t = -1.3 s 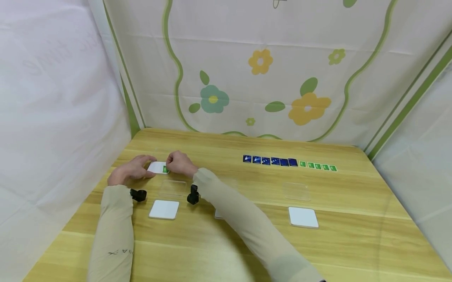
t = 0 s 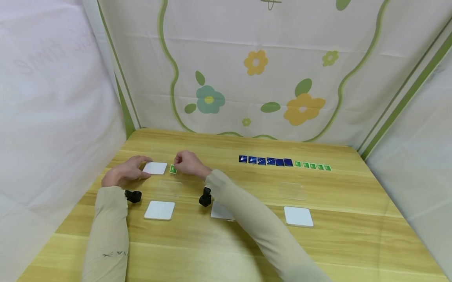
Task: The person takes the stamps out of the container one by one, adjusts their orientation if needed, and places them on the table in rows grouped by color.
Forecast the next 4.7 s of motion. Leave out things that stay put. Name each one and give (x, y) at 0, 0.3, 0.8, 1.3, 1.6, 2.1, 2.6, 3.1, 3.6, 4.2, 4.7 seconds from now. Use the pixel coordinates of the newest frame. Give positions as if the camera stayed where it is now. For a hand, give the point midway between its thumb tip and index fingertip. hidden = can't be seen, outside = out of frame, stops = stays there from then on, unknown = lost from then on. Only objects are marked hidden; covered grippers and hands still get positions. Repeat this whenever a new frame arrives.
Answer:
green postage stamp: (173, 169) (177, 168) (184, 167) (192, 166) (200, 164) (210, 162) (219, 159) (227, 158) (239, 157) (253, 159) (261, 160)
right hand: (174, 167) (178, 166) (184, 165) (193, 164) (201, 161) (211, 160) (220, 157) (228, 156) (241, 155) (256, 157) (264, 158)

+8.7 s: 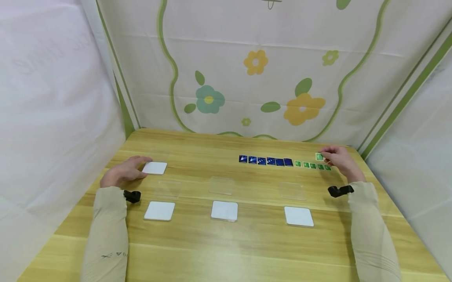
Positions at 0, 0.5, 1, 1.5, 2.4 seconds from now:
green postage stamp: (320, 157) (325, 159) (331, 162) (334, 165) (336, 168)
right hand: (322, 152) (328, 154) (333, 158) (336, 160) (338, 162)

